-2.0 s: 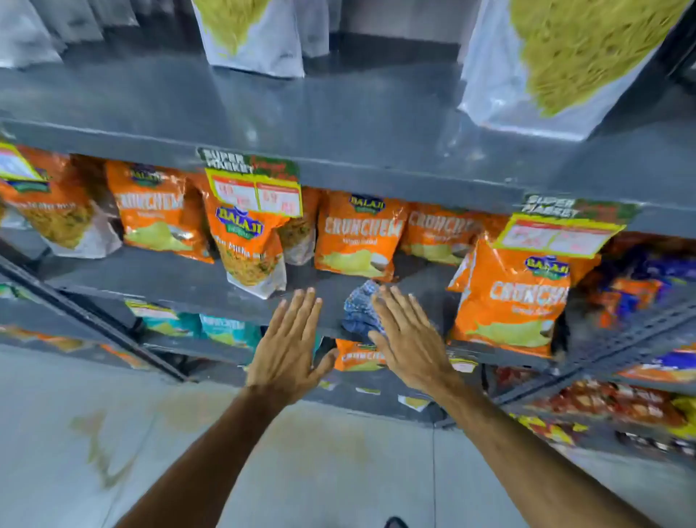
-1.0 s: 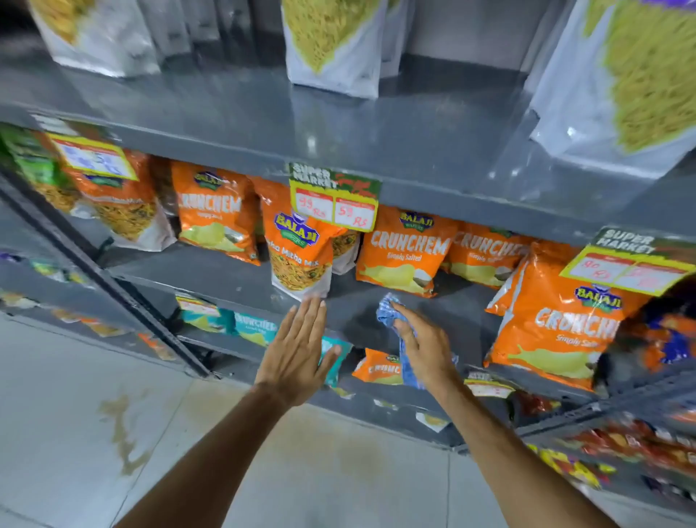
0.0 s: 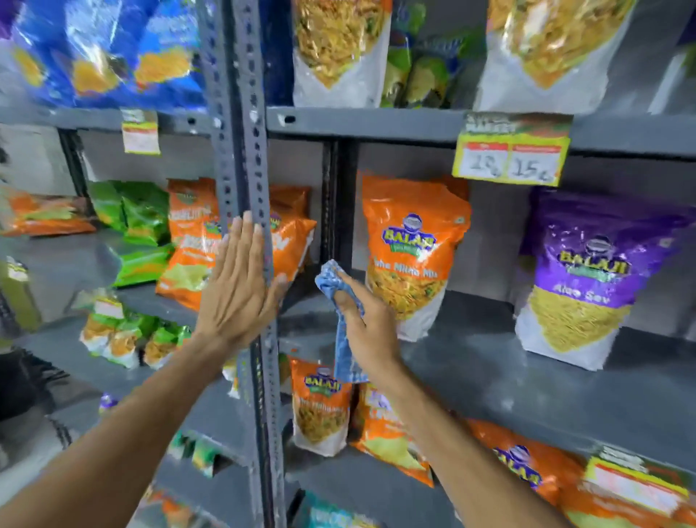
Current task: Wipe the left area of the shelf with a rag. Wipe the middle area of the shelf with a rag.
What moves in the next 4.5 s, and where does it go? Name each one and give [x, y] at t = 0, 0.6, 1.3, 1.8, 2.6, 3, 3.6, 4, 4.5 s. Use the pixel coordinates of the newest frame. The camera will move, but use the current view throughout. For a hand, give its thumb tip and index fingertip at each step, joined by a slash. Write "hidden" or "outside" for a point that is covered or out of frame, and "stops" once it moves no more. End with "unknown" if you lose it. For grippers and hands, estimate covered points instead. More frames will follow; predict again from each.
blue checkered rag: [341, 316] [340, 273] [330, 278] [307, 344] [348, 346] [425, 377] [472, 312] [474, 326] [462, 371]
left hand: [278, 272]/[252, 228] [275, 239]/[253, 202] [275, 240]/[254, 203] [274, 240]/[255, 203] [309, 302]/[302, 262] [363, 348]/[339, 312] [372, 354]/[342, 314] [372, 353]/[342, 311] [370, 356]/[341, 317]
right hand: [337, 292]/[335, 269] [343, 255]/[347, 252] [318, 291]/[318, 290] [303, 335]/[294, 324] [339, 341]/[339, 322] [417, 373]/[407, 351] [456, 284]/[458, 293] [454, 291]/[454, 296] [457, 361]/[443, 340]

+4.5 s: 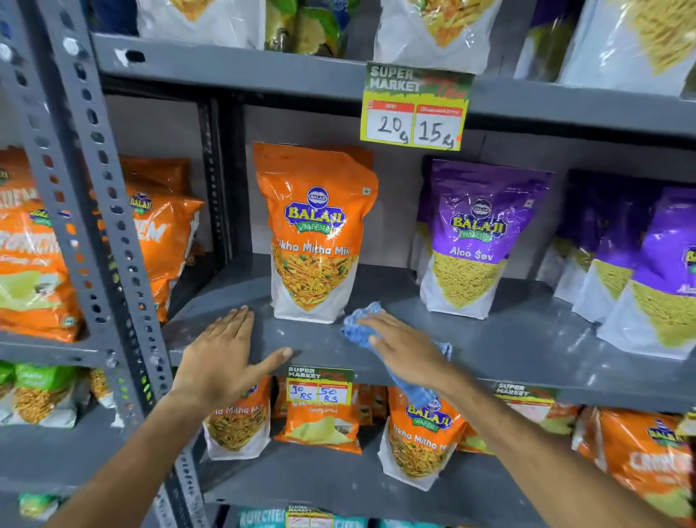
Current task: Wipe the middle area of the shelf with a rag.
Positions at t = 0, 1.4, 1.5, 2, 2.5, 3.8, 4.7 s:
blue checkered rag: [381, 343] [370, 334] [365, 349] [476, 366] [549, 309] [576, 388] [502, 281]
left hand: [287, 349]/[247, 311] [287, 361]/[257, 309] [312, 387]/[290, 327] [450, 392]/[414, 331] [479, 381]/[428, 313] [480, 383]/[430, 320] [477, 381]/[430, 314]
right hand: [375, 335]/[360, 317] [360, 327]/[361, 305] [356, 344]/[353, 321] [470, 353]/[463, 333] [547, 280]/[537, 273] [554, 365]/[533, 342] [497, 276]/[492, 272]

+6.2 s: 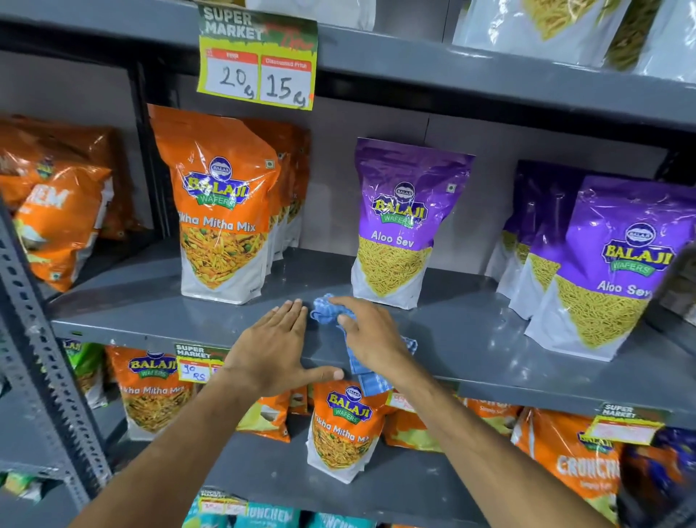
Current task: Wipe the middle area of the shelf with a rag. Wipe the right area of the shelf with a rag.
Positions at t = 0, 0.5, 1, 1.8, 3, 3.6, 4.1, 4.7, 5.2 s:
blue checkered rag: [350, 340] [334, 312] [493, 375] outside [644, 348] outside [630, 328] [620, 325] [662, 386]
left hand: [340, 369]/[304, 299] [341, 369]/[305, 298] [369, 386]/[343, 316] [604, 401]/[512, 325] [606, 398]/[516, 325] [608, 401]/[518, 328] [596, 399]/[518, 324] [595, 399]/[515, 325] [609, 412]/[526, 340]
right hand: [344, 316]/[334, 296] [335, 308]/[319, 293] [489, 366]/[468, 343] [693, 372]/[675, 343] [643, 344]/[611, 322] outside [606, 307]/[596, 308] [598, 299]/[589, 304] [660, 375]/[637, 351]

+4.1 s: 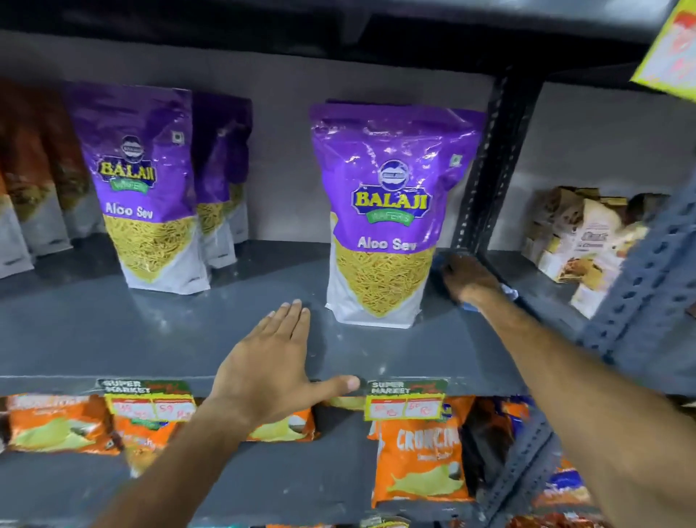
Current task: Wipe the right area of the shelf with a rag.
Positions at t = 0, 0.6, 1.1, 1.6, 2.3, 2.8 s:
blue checkered rag: [465, 285] [458, 283] [460, 349] [317, 381] [280, 490] [293, 485]
left hand: [354, 379]/[305, 298] [351, 379]/[304, 300] [345, 396]/[304, 316] [216, 453]/[193, 362] outside/[220, 480] [267, 522]/[242, 468]
right hand: [439, 265]/[437, 266] [433, 257]/[432, 263] [454, 338]/[443, 312] [309, 377]/[299, 344] [293, 500]/[261, 474] [284, 502]/[279, 471]

